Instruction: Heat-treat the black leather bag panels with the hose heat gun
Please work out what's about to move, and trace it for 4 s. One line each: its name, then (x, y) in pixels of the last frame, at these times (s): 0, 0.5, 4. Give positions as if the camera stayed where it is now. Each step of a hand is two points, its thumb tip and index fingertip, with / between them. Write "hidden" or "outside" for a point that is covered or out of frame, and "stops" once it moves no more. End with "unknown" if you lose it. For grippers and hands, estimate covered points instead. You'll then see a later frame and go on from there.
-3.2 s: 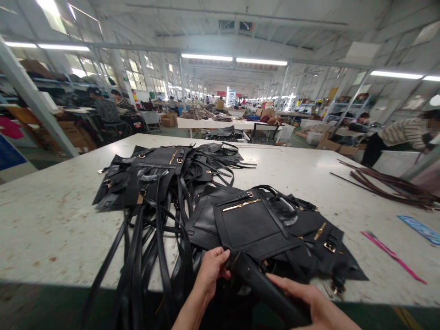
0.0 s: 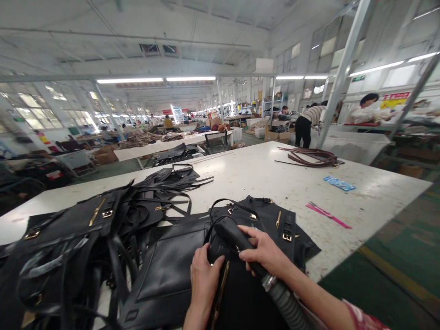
black leather bag panel with gold zipper: (244, 293) (249, 292) (193, 316)
left hand: (220, 256)/(212, 244) (229, 253)/(228, 240) (159, 287)/(162, 284)

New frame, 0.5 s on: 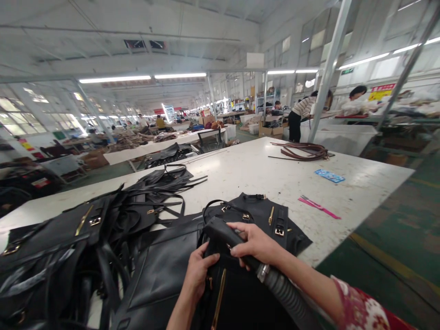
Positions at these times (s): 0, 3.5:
black leather bag panel with gold zipper: (241, 293) (185, 322)
left hand: (220, 255)/(219, 242) (149, 296)/(153, 292)

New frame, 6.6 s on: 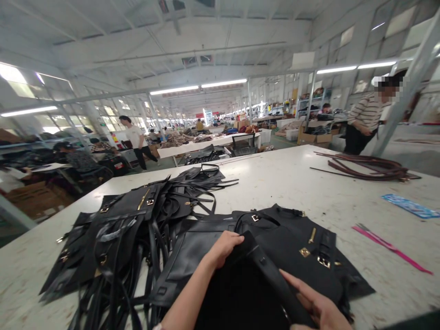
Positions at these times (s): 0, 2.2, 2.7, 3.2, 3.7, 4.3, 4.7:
black heat gun with hose: (274, 280) hidden hidden outside (279, 283) (284, 260) (287, 257)
black leather bag panel with gold zipper: (237, 289) (105, 215) (122, 218) stops
black leather bag panel with gold zipper: (196, 246) (196, 246) (228, 256) (242, 285) (239, 286) (250, 289) (256, 280)
left hand: (246, 239)/(245, 247) (172, 188)/(168, 170) (213, 283)/(230, 259) outside/(290, 325) outside (251, 258)/(255, 243) (258, 239)/(262, 235)

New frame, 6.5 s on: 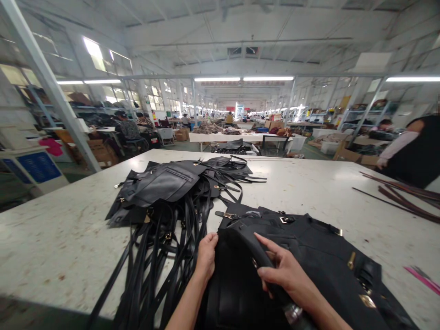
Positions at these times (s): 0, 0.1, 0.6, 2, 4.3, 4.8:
black heat gun with hose: (256, 254) (256, 269) (256, 249) (255, 272) hidden outside
black leather bag panel with gold zipper: (251, 275) (249, 281) (254, 278) (269, 281) (297, 299) (299, 302)
left hand: (222, 235)/(224, 236) (221, 236)/(224, 238) (223, 247)/(228, 246) (227, 254)/(228, 251) (233, 302)/(234, 311) (243, 303)/(241, 312)
right hand: (258, 275)/(253, 236) (260, 288)/(252, 245) (256, 268)/(250, 229) (263, 302)/(252, 253) unknown

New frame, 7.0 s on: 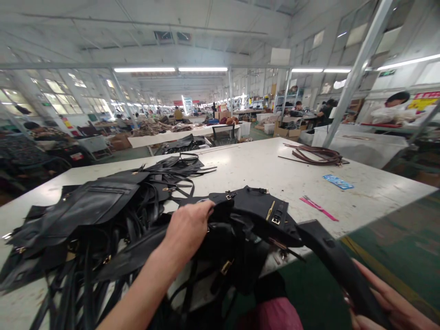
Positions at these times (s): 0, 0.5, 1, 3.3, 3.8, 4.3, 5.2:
black heat gun with hose: hidden hidden hidden hidden hidden (306, 268) (240, 272)
black leather bag panel with gold zipper: (199, 234) (218, 282) (213, 289) (143, 210) (89, 218) stops
black leather bag panel with gold zipper: (261, 213) (261, 213) (261, 213) (261, 213) (261, 213) (206, 231) (205, 236)
left hand: (213, 216)/(216, 214) (214, 238)/(214, 239) (211, 249)/(214, 243) (118, 177)/(122, 183) (201, 237)/(200, 230) (180, 227)/(182, 215) (213, 246)/(222, 230)

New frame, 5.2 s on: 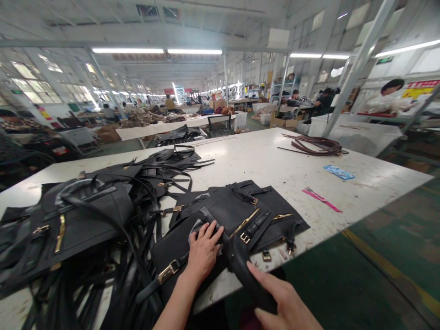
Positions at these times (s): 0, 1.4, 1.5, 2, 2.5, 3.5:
black heat gun with hose: (249, 275) (326, 237) (328, 238) (314, 235) (320, 244) (297, 230)
black leather bag panel with gold zipper: (210, 238) (223, 240) (233, 249) (239, 254) (238, 253) (232, 259)
left hand: (217, 245)/(225, 228) (263, 269)/(271, 258) (276, 289)/(281, 287) (276, 246)/(273, 226) (270, 246)/(272, 226) (274, 254)/(271, 234)
right hand: (271, 313)/(249, 266) (332, 252)/(322, 220) (339, 261)/(327, 225) (311, 239)/(305, 217) (329, 260)/(313, 228) (298, 241)/(292, 216)

